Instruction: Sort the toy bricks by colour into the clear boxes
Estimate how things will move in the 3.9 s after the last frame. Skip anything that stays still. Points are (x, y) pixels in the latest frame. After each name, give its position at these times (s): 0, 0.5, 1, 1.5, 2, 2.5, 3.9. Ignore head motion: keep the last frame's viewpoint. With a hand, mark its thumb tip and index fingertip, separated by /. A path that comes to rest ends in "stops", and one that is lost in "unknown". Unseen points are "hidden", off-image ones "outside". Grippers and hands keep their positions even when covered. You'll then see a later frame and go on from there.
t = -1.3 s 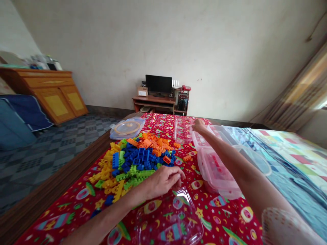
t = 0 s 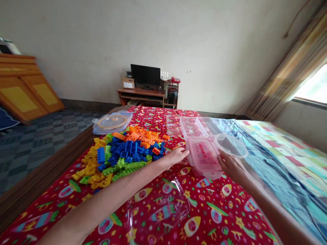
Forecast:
pink-rimmed plastic lid: (204, 154) (203, 154) (203, 155) (203, 161) (203, 164) (202, 164) (161, 207)
rectangular translucent plastic box: (203, 161) (203, 162) (203, 162) (202, 168) (202, 171) (201, 172) (198, 168)
right hand: (217, 158)/(214, 158) (216, 157)/(215, 154) (216, 160)/(216, 155) (221, 161)/(217, 157) (222, 164)/(220, 161) (220, 163)/(218, 160) (194, 200)/(187, 199)

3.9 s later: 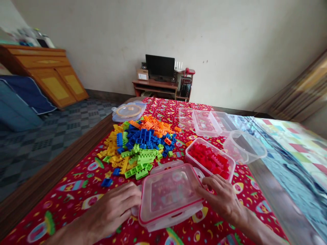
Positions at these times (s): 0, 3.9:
pink-rimmed plastic lid: (171, 191) (128, 108)
left hand: (133, 205)/(140, 212) (121, 107)/(121, 102)
right hand: (203, 191)/(196, 188) (234, 164)/(234, 155)

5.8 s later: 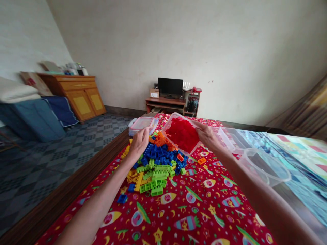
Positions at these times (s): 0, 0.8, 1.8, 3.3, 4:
rectangular translucent plastic box: hidden (172, 131) (177, 121) (233, 170) (234, 168)
bunch of red toy bricks: hidden (175, 154) (175, 145) stops
left hand: (150, 129)/(155, 129) (161, 141)/(159, 133) (183, 173)/(190, 170) (188, 177)/(194, 174) (191, 195)/(197, 192)

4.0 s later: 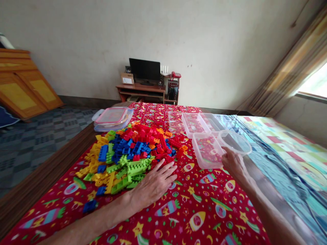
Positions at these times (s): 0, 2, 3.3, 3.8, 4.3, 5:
pile of multicoloured toy bricks: (130, 155) (130, 155) (127, 165) (128, 163) (131, 163) (129, 167)
left hand: (171, 184)/(177, 179) (167, 181)/(177, 175) (90, 140)/(98, 134) (100, 137)/(109, 133) (110, 136)/(113, 130) (124, 138)/(128, 125)
right hand: (225, 156)/(220, 148) (201, 126)/(200, 129) (135, 137)/(135, 131) (143, 141)/(142, 140) (141, 128)/(144, 132) (144, 126)/(143, 132)

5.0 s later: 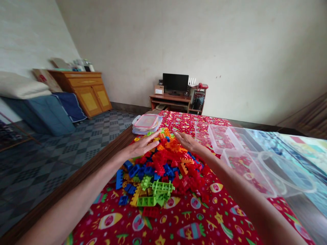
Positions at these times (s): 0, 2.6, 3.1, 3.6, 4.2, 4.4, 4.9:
pile of multicoloured toy bricks: (159, 171) (159, 175) (159, 177) (160, 176) (161, 181) (162, 179) (160, 174)
left hand: (158, 143)/(161, 131) (136, 138)/(137, 135) (144, 139)/(146, 133) (152, 136)/(154, 135) (151, 156)/(156, 143) (147, 199)/(155, 167) (152, 180)/(161, 164)

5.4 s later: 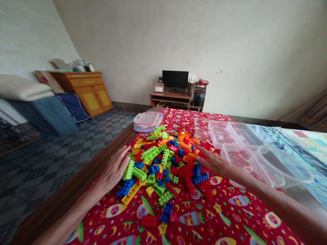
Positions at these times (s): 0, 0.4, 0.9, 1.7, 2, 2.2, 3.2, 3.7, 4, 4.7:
pile of multicoloured toy bricks: (162, 164) (162, 165) (161, 170) (160, 172) (160, 174) (159, 174) (162, 172) (161, 169) (164, 167) (163, 165)
left hand: (128, 158)/(131, 147) (144, 165)/(138, 146) (158, 153)/(154, 137) (148, 140)/(146, 135) (158, 139)/(158, 136) (158, 136)/(163, 136) (148, 184)/(147, 157) (158, 147)/(154, 128) (155, 148)/(149, 128) (129, 134)/(128, 129)
right hand: (203, 162)/(194, 157) (183, 160)/(186, 145) (163, 153)/(163, 139) (174, 145)/(174, 142) unknown

